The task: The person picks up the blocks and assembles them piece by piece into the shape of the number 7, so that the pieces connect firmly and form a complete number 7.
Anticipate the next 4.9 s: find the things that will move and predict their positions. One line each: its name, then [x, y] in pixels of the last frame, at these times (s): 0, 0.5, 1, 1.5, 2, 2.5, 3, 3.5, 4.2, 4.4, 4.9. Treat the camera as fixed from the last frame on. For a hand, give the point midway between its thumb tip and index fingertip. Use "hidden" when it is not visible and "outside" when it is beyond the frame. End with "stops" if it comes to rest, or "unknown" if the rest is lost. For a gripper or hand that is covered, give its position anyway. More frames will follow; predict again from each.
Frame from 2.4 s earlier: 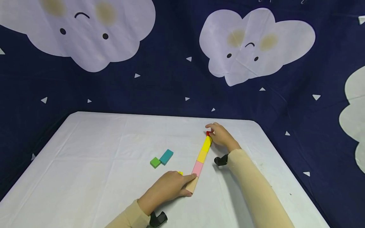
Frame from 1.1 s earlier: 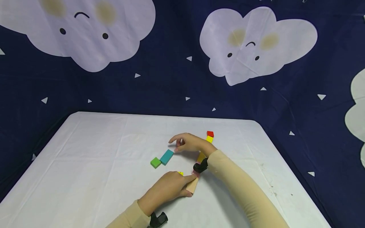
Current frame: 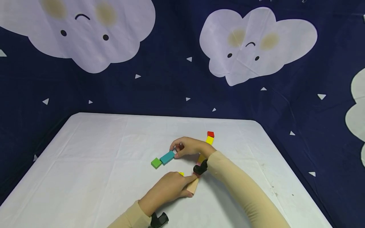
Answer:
teal rectangular block: [168, 157] [171, 155] [175, 153] [179, 144] [193, 134] [198, 135] [199, 135] [200, 134] stops
right hand: [173, 155] [175, 154] [178, 153] [183, 144] [197, 133] [201, 134] [201, 134] [202, 134] [204, 133] [205, 132] [207, 136]

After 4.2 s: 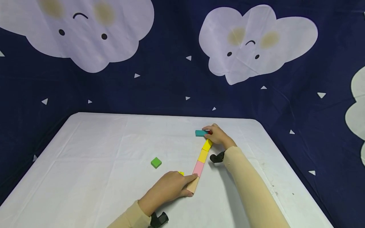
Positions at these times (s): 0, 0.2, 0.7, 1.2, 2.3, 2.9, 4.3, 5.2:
left hand: [196, 187] [196, 187] [196, 187] [195, 188] [195, 188] [196, 188] [188, 184] [177, 182]
right hand: [204, 132] [205, 131] [207, 135] [207, 140] stops

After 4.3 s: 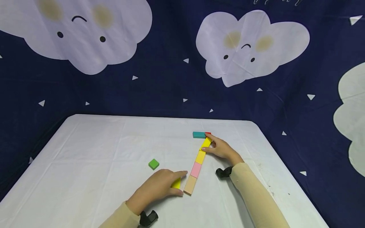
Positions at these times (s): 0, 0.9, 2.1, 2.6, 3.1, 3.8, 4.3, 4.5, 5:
yellow rectangular block: [177, 183] [177, 183] [173, 181] [173, 180] [173, 179] [178, 155] [184, 140] [184, 138] [185, 135]
left hand: [186, 185] [175, 183] [171, 184] [170, 180] [170, 179] [174, 156] [180, 142] [180, 140] [181, 137]

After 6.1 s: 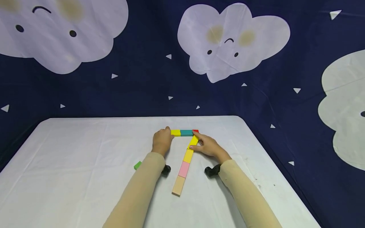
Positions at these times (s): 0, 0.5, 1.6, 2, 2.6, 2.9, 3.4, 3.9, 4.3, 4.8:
small green square block: [138, 166] [138, 166] [138, 166] [138, 166] [143, 163] [149, 152] [157, 137] [163, 134] stops
left hand: [171, 135] [169, 134] [149, 155] [143, 168] [144, 164] [150, 153] [158, 138] [163, 135] stops

